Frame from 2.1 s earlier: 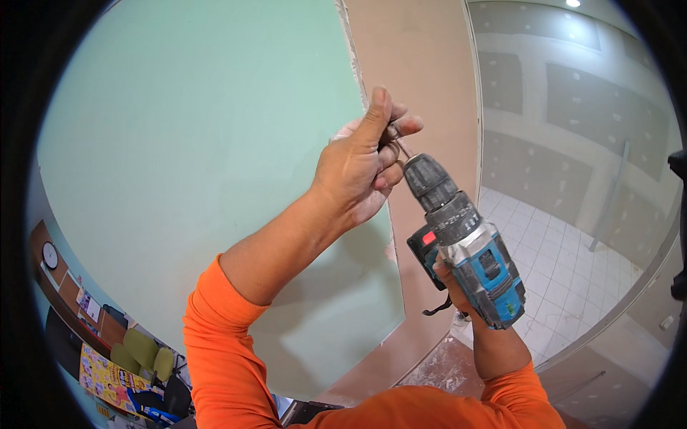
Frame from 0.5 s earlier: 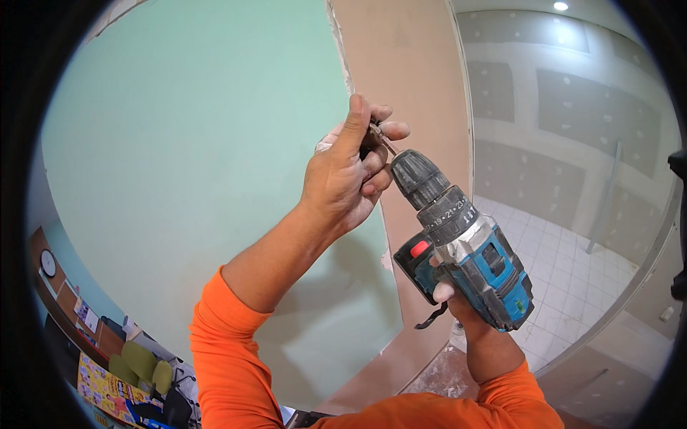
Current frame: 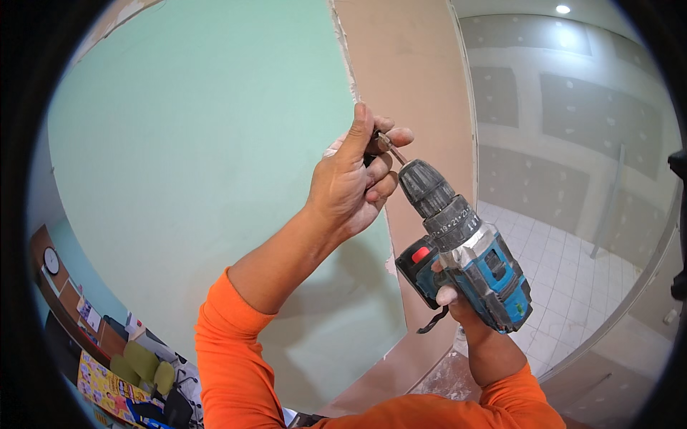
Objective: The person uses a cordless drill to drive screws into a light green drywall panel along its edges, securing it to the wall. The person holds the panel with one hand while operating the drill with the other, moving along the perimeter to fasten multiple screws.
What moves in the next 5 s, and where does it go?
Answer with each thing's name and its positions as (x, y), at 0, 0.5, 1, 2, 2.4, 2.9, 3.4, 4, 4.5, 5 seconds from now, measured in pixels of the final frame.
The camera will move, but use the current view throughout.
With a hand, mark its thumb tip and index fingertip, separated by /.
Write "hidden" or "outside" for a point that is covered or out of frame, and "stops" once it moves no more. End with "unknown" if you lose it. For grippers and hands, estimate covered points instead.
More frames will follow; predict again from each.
blue and black cordless drill: (470, 249) (473, 251) (467, 264) (477, 254) (477, 246) (462, 134) outside hidden hidden hidden
black drywall screw: (380, 136) (390, 141) (394, 129) (410, 133) (386, 125) (262, 26) hidden hidden hidden hidden
left hand: (354, 99)/(385, 127) (378, 103)/(395, 133) (373, 105)/(402, 133) (84, 201)/(67, 218) (115, 197)/(121, 210) (130, 221)/(140, 217) (132, 225)/(141, 217) (135, 223)/(145, 215) (140, 215)/(145, 208) (136, 223)/(146, 220)
right hand: (428, 308)/(442, 247) (423, 300)/(447, 247) (423, 286)/(431, 260) (442, 276)/(444, 252) (448, 277)/(442, 244) (453, 162)/(423, 142) outside unknown

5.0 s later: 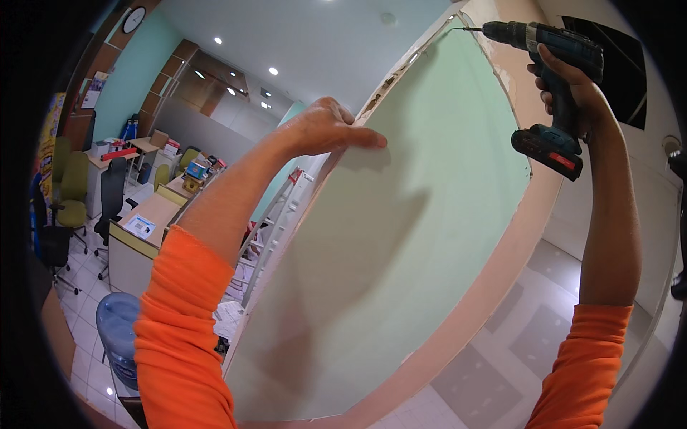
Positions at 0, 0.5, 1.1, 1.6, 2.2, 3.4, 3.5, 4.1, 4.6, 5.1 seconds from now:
blue and black cordless drill: (556, 60) (553, 56) (548, 50) (547, 48) (544, 48) (572, 247) (540, 314) (397, 411) outside outside
left hand: (377, 145)/(348, 145) (377, 142)/(348, 141) (377, 148)/(353, 143) (377, 149)/(353, 142) (378, 147)/(352, 143) (344, 155)/(311, 132) (304, 185)/(278, 155) outside outside (216, 416)/(222, 419)
right hand: (538, 53)/(538, 70) (532, 51)/(539, 69) (524, 48)/(534, 65) (521, 46)/(530, 63) (517, 45)/(526, 62) (544, 280)/(551, 257) (512, 347)/(529, 317) (386, 424)/(385, 418) outside outside

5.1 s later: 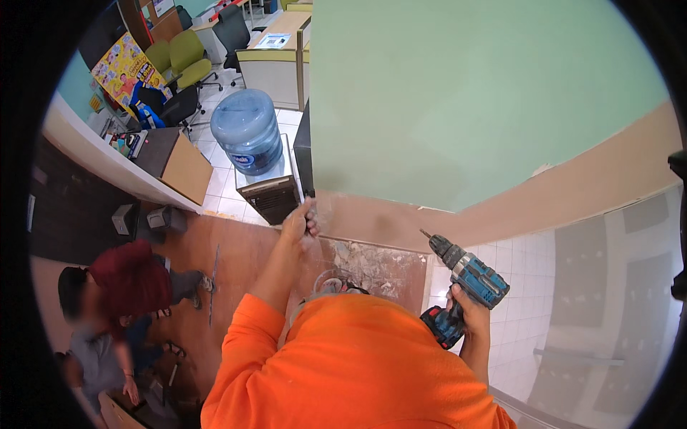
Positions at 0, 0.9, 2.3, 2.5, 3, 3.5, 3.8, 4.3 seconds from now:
blue and black cordless drill: (470, 276) (456, 291) (382, 333) (376, 346) (378, 343) (393, 352) (379, 304) (361, 289)
left hand: (308, 197)/(317, 202) (312, 128)/(301, 112) (357, 77)/(348, 59) (359, 82)/(352, 61) (360, 82)/(340, 53) (333, 155)/(320, 113) (341, 172)/(342, 145) (344, 175)/(335, 159)
right hand: (453, 286)/(455, 283) (444, 302)/(445, 302) (374, 342)/(375, 321) (365, 354)/(367, 331) (368, 354)/(368, 333) (385, 361)/(385, 340) (373, 318)/(371, 296) (355, 300)/(355, 280)

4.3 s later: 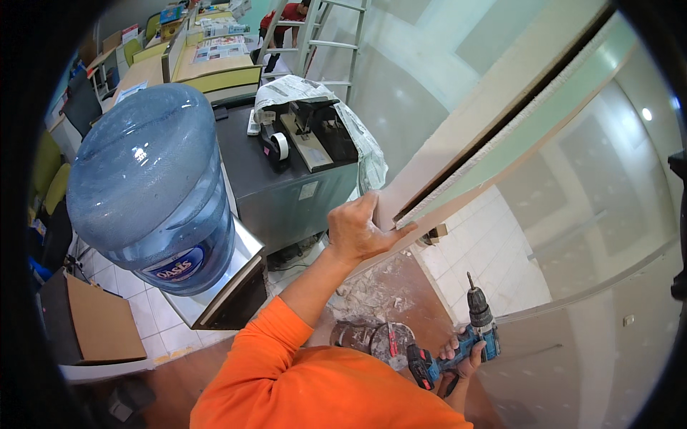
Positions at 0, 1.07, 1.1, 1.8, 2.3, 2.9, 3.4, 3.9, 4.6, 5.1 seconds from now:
blue and black cordless drill: (481, 330) (470, 343) (470, 343) (460, 329) (366, 310) (325, 239) (340, 245) (342, 251) (321, 268) (413, 318)
left hand: (416, 225)/(377, 210) (395, 212)/(373, 188) (392, 209)/(371, 188) (377, 233)/(337, 190) (330, 284)/(356, 290) (307, 200)/(336, 210) (337, 213)/(345, 217) (342, 230)/(348, 224) (301, 234)/(328, 223) (410, 288)/(418, 281)
right hand: (487, 343)/(463, 329) (470, 357)/(447, 342) (471, 357)/(447, 342) (453, 346)/(441, 328) (362, 337)/(356, 320) (438, 244)/(474, 201) (472, 184)/(493, 155) (467, 185)/(487, 163) (415, 274)/(409, 239) (397, 346)/(401, 320)

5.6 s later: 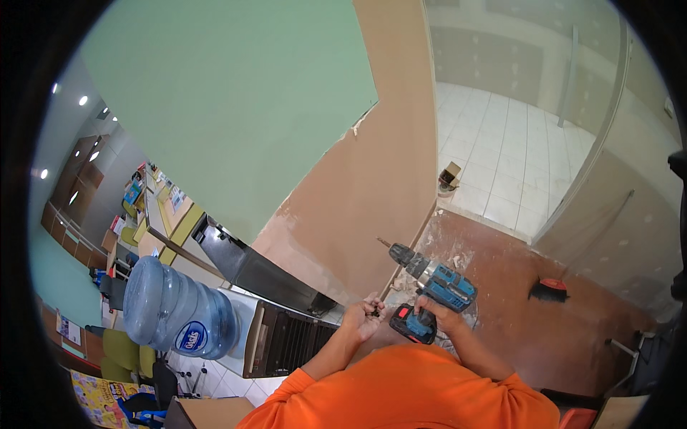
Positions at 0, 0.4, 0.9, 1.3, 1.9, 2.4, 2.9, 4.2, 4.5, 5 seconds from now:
blue and black cordless drill: (436, 281) (435, 288) (434, 298) (432, 297) (429, 290) (407, 279) hidden (420, 272) (410, 273) (399, 282)
black drywall screw: hidden hidden hidden hidden hidden hidden hidden (346, 258) (334, 258) (312, 264)
handful of black screws: (375, 311) (380, 309) (374, 310) (374, 308) (368, 301) hidden hidden (344, 277) (336, 277) hidden
left hand: (372, 302)/(376, 292) (381, 299)/(385, 287) (375, 291)/(380, 288) (373, 295)/(380, 289) (362, 284)/(369, 285) (358, 285)/(367, 290) (345, 267)/(354, 272) (335, 259)/(343, 259) (327, 257)/(334, 258) (309, 264)/(318, 267)
right hand: (420, 300)/(419, 295) (422, 308)/(423, 307) (423, 316)/(427, 310) (424, 317)/(426, 305) (417, 312)/(417, 301) (400, 290)/(402, 289) (378, 265)/(380, 266) (413, 297)/(415, 290) (405, 296)/(407, 289) (390, 307)/(393, 295)

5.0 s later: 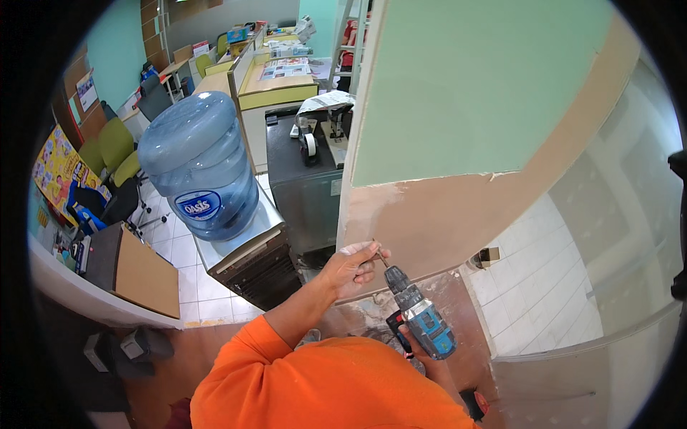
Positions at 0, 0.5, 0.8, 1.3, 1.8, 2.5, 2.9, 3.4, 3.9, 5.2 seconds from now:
blue and black cordless drill: (421, 316) (421, 305) (420, 308) (417, 280) (422, 270) (421, 271) (422, 270) (419, 266) (420, 263) (419, 260)
black drywall screw: (376, 246) (363, 228) (377, 216) (378, 186) stops
left hand: (374, 243)/(378, 252) (361, 227)/(370, 236) (374, 217)/(383, 227) (376, 186)/(388, 199) (375, 184)/(389, 193) (372, 190)/(371, 171) stops
right hand: (398, 329)/(407, 321) (393, 318)/(397, 310) (390, 312)/(398, 307) (386, 290)/(393, 290) (393, 284)/(402, 272) (397, 280)/(400, 266) (396, 280)/(401, 272) (394, 275)/(399, 266) stops

